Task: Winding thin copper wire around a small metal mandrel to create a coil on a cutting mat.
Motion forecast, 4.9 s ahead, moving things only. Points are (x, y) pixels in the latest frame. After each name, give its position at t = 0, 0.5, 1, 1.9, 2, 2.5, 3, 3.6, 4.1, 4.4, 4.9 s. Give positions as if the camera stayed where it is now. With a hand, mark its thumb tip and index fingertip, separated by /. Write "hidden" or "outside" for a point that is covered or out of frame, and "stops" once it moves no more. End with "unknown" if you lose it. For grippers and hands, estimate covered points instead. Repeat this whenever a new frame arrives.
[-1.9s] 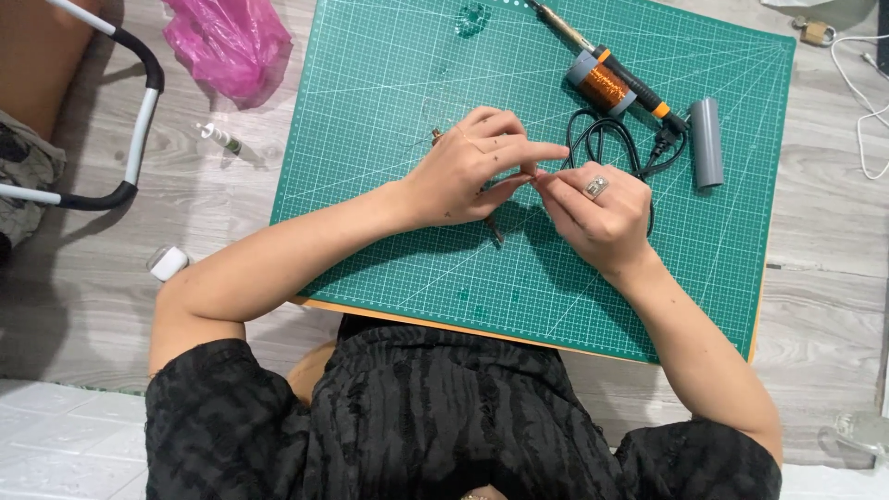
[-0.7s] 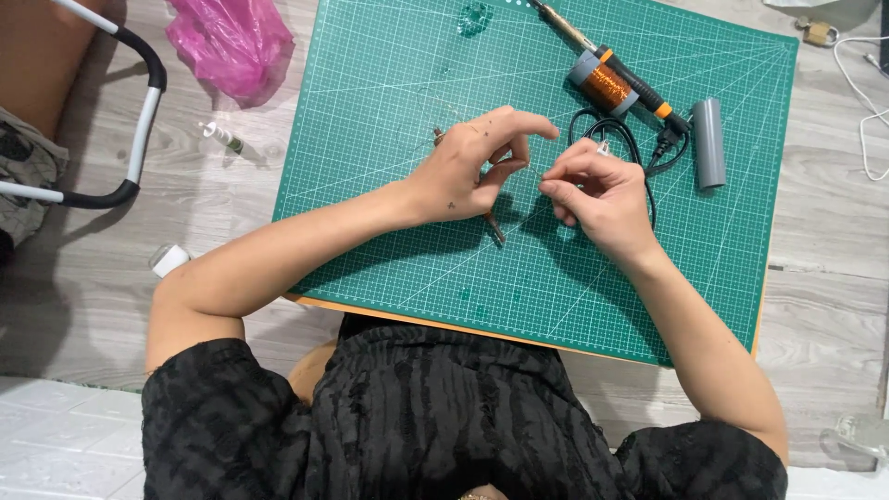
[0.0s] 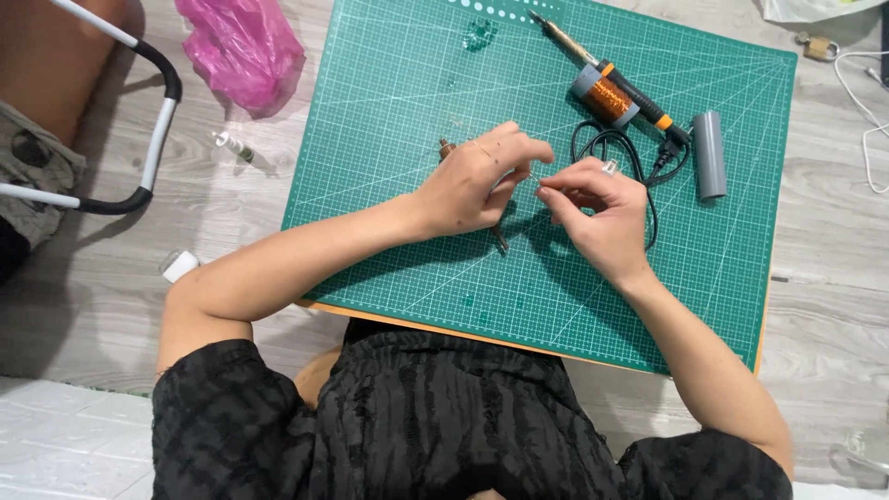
left hand: (510, 166)/(559, 156) (501, 169)/(567, 179) (508, 165)/(565, 158) (519, 176)/(563, 146) (517, 176)/(563, 148) (523, 176)/(562, 151) (530, 175)/(567, 150) (533, 176)/(567, 140) (531, 175)/(564, 139) (530, 175)/(557, 140) (529, 172)/(555, 139)
right hand: (542, 190)/(543, 181) (553, 180)/(555, 178) (542, 186)/(553, 164) (550, 174)/(547, 177) (548, 178)/(543, 179) (548, 187)/(547, 178) (548, 184)/(548, 178) (547, 186)/(550, 177) (558, 176)/(553, 176) stops

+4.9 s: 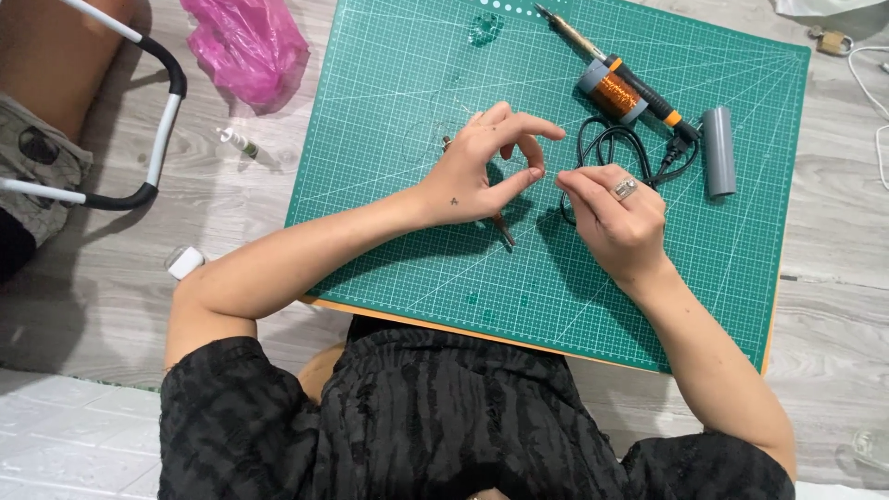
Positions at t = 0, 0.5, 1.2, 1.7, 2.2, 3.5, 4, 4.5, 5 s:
dark metal mandrel with copper windings: (479, 193) (479, 193) (479, 193) (479, 193) (479, 193) (479, 193) (479, 193) (504, 183) (507, 178)
thin strand of copper wire: (550, 175) (549, 177) (545, 179) (544, 189) (539, 188) (546, 206) (568, 179) stops
left hand: (536, 169)/(563, 135) (539, 174)/(565, 137) (533, 175)/(574, 153) (538, 183)/(572, 143) (536, 186)/(574, 167) (519, 156)/(535, 65) (523, 208)/(531, 152) (506, 200)/(523, 197) (533, 191)/(532, 187)
right hand: (567, 170)/(562, 173) (562, 171)/(560, 174) (555, 178)/(554, 181) (553, 184)/(554, 190) (537, 197)/(546, 187) (559, 193)/(575, 155) (575, 176)/(596, 144) (570, 166)/(577, 166) (569, 160)/(594, 135)

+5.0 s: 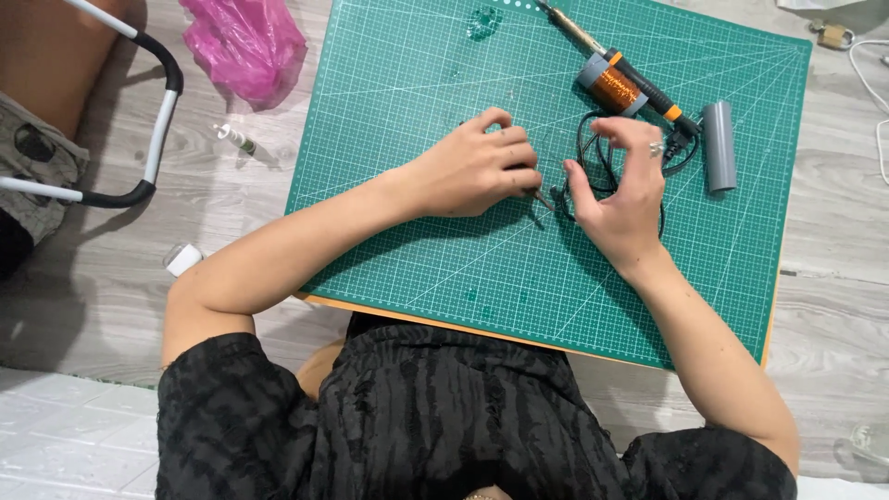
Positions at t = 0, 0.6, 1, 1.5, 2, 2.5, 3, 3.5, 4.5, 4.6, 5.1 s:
dark metal mandrel with copper windings: (506, 169) (520, 170) (528, 177) (526, 174) (528, 177) (531, 174) (527, 165) (528, 164) (515, 169) stops
left hand: (532, 183)/(530, 179) (544, 164)/(557, 146) (555, 180)/(571, 165) (555, 184)/(565, 159) (561, 191)/(569, 151) (563, 194)/(570, 154) (557, 178)/(554, 141) (557, 168)/(560, 143) (524, 134)/(548, 153) (541, 166)/(550, 159) (543, 172)/(551, 162)
right hand: (568, 151)/(594, 125) (564, 177)/(572, 158) (565, 181)/(571, 162) (567, 178)/(572, 160) (561, 180)/(567, 164) (563, 174)/(562, 161) (564, 175)/(560, 166) (565, 177)/(556, 171) (568, 163)/(566, 171) (566, 166)/(563, 175) (576, 178)/(580, 191)

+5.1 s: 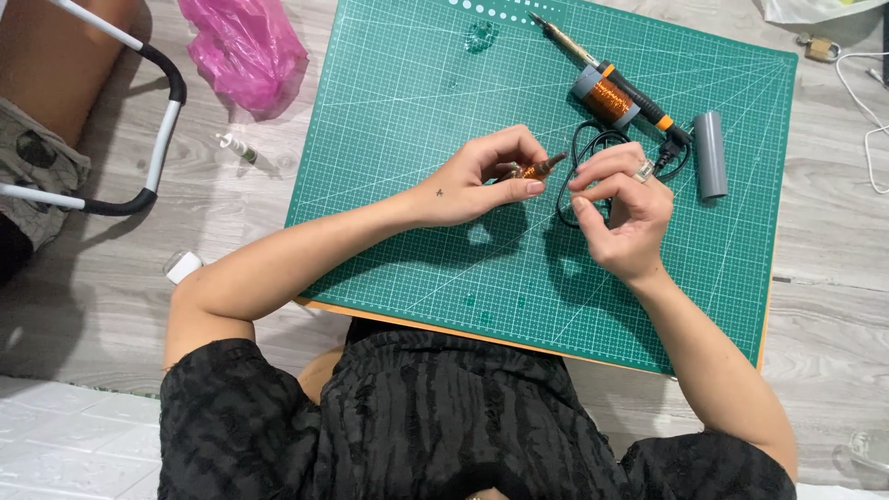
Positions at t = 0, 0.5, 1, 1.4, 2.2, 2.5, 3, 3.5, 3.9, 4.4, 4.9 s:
dark metal mandrel with copper windings: (511, 175) (510, 176) (516, 173) (518, 182) (524, 187) (521, 184) (520, 178) (515, 187) (524, 212) (512, 222) (506, 223)
thin strand of copper wire: (569, 196) (557, 198) (553, 199) (556, 195) (553, 194) (556, 195) (556, 203) (558, 199) (558, 208) (547, 208) (541, 207)
left hand: (537, 182)/(546, 173) (535, 184)/(548, 179) (538, 182)/(551, 152) (536, 187)/(554, 158) (529, 167)/(558, 155) (522, 158)/(558, 152) (520, 159)/(554, 153) (522, 165)/(550, 166) (533, 198)/(554, 208) (531, 226)/(535, 213) (520, 227)/(526, 215)
right hand: (570, 189)/(574, 201) (564, 192)/(562, 203) (557, 193)/(555, 202) (565, 188)/(563, 201) (560, 191)/(554, 201) (562, 190)/(556, 195) (564, 200)/(557, 204) (563, 194)/(559, 199) (560, 201)/(555, 207) (553, 198)/(547, 202) (547, 196)/(548, 198)

